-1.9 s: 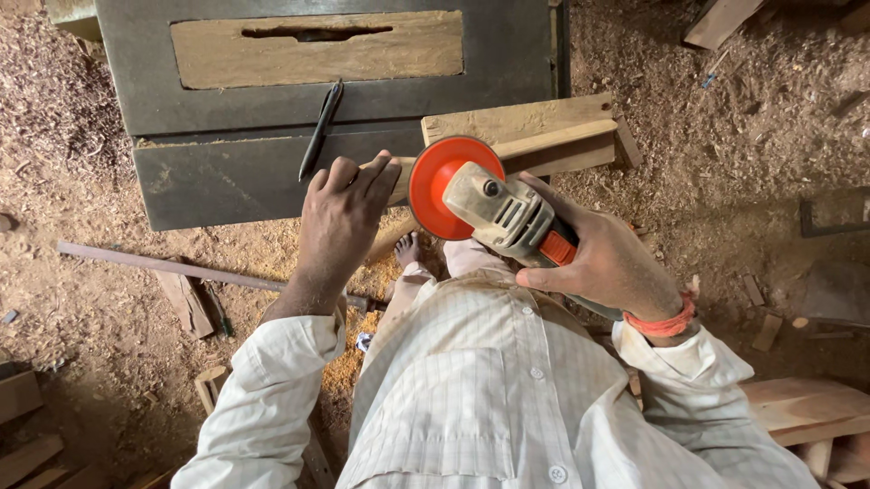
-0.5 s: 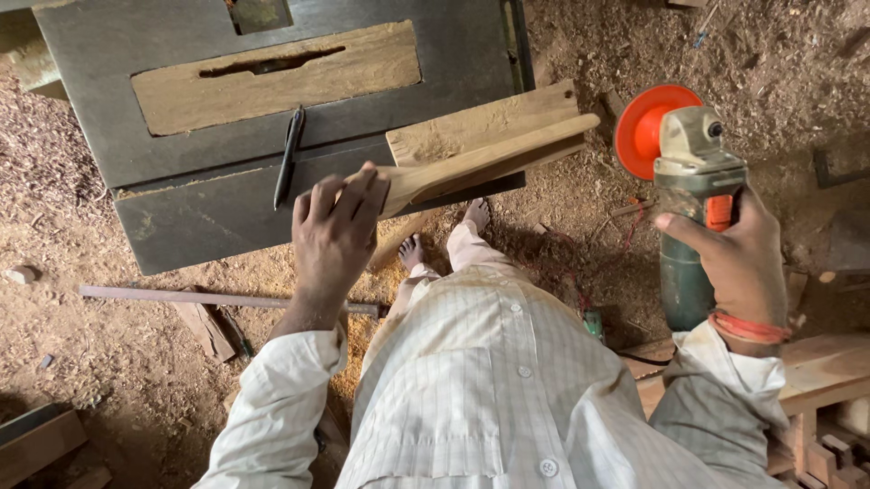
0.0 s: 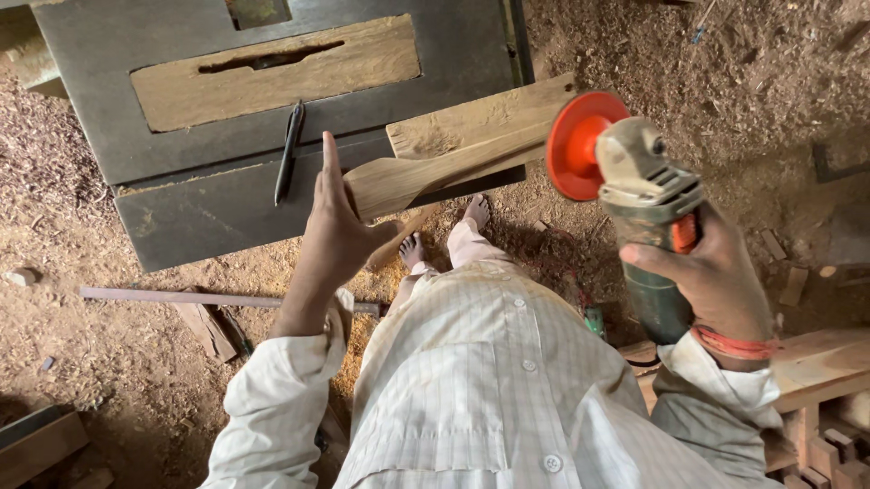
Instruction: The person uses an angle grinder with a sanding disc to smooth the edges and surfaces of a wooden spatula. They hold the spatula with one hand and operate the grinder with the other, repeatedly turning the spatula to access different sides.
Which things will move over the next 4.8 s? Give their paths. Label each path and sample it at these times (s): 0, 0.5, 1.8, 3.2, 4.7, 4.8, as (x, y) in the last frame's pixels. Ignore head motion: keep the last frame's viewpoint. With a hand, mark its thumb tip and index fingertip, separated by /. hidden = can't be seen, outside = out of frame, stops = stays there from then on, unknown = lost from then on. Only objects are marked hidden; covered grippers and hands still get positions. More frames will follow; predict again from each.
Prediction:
angle grinder with orange disc: (650, 215) (524, 203) (653, 192) (574, 208) (557, 216) (562, 209)
wooden spatula: (455, 164) (397, 168) (456, 152) (451, 158) (437, 176) (441, 169)
left hand: (395, 229)/(323, 143) (374, 190)/(353, 153) (370, 196)/(360, 176) (367, 203)/(373, 187) (382, 209)/(373, 171) (378, 212)/(369, 173)
right hand: (628, 253)/(639, 194) (514, 260)/(511, 180) (624, 227)/(633, 180) (558, 258)/(573, 166) (551, 269)/(578, 169) (555, 266)/(581, 172)

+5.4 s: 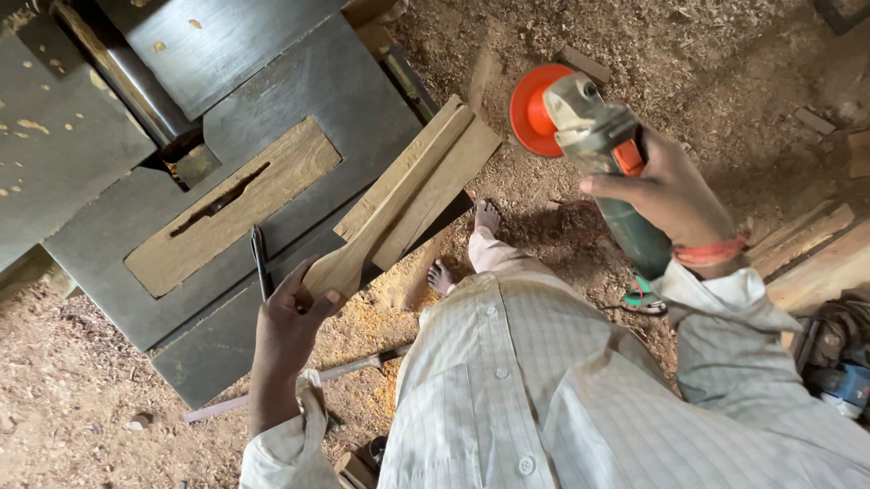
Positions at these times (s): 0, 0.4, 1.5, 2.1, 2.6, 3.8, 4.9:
angle grinder with orange disc: (605, 156) (591, 200) (524, 155) (631, 217) (632, 279) (637, 278) (633, 290)
wooden spatula: (390, 208) (388, 208) (375, 216) (286, 257) (300, 243) (268, 218) (373, 247)
left hand: (337, 295)/(315, 261) (342, 288)/(321, 265) (341, 289)/(320, 263) (373, 304)/(362, 283) (347, 215)/(338, 186) (255, 244)/(228, 233) (382, 260)/(412, 239)
right hand: (583, 189)/(586, 145) (577, 231)/(579, 182) (518, 206)/(513, 128) (616, 216)/(618, 185) (628, 287)/(612, 262) (637, 285)/(620, 270) (631, 301)/(610, 276)

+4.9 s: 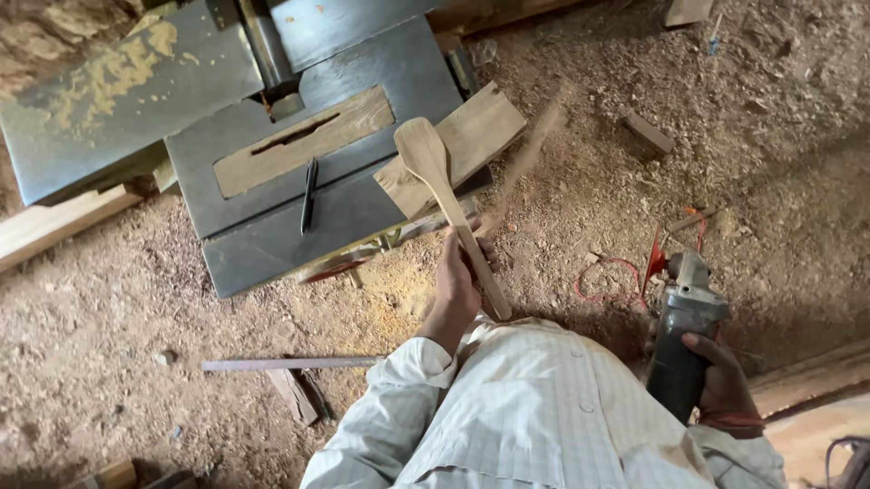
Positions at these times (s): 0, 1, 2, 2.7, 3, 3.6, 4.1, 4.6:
angle grinder with orange disc: (687, 326) (734, 289) (745, 300) (663, 274) (565, 240) (481, 200) (531, 132) (607, 188)
wooden spatula: (449, 204) (466, 209) (466, 209) (426, 203) (393, 196) (381, 204) (415, 196) (447, 186)
left hand: (449, 229)/(479, 220) (733, 390)/(737, 368) (473, 274)/(483, 284) (399, 263)/(401, 276) (370, 240)/(363, 243) (372, 243)/(368, 243) (385, 247)/(375, 259) (421, 254)/(422, 271)
right hand: (683, 335)/(664, 309) (737, 318)/(712, 277) (737, 322)/(719, 281) (651, 299)/(650, 262) (552, 280)/(558, 232) (474, 237)/(479, 170) (510, 177)/(529, 118) (587, 216)/(597, 177)

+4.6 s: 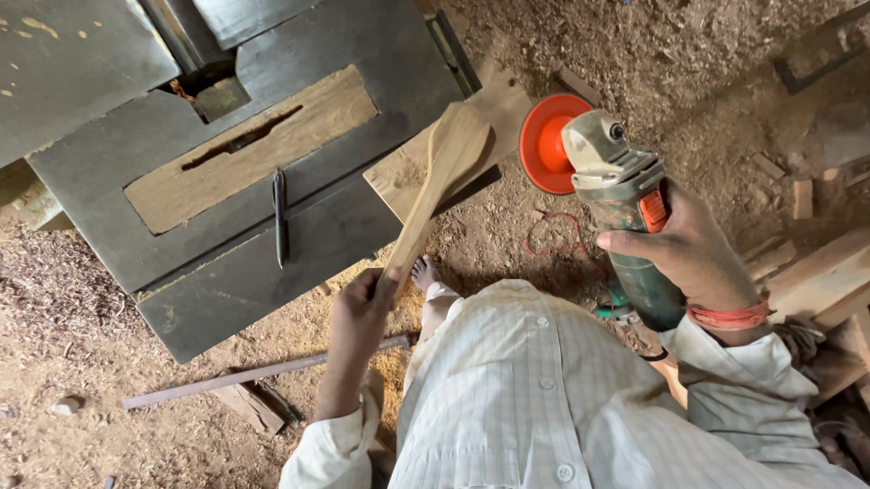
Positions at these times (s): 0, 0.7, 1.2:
angle grinder with orange disc: (621, 204) (522, 264) (527, 220)
wooden spatula: (428, 201) (425, 179) (422, 204)
left hand: (397, 275)/(397, 291) (406, 271)/(426, 288) (406, 282)/(423, 301)
right hand: (604, 238)/(605, 188) (536, 306)/(524, 218) (536, 265)/(536, 168)

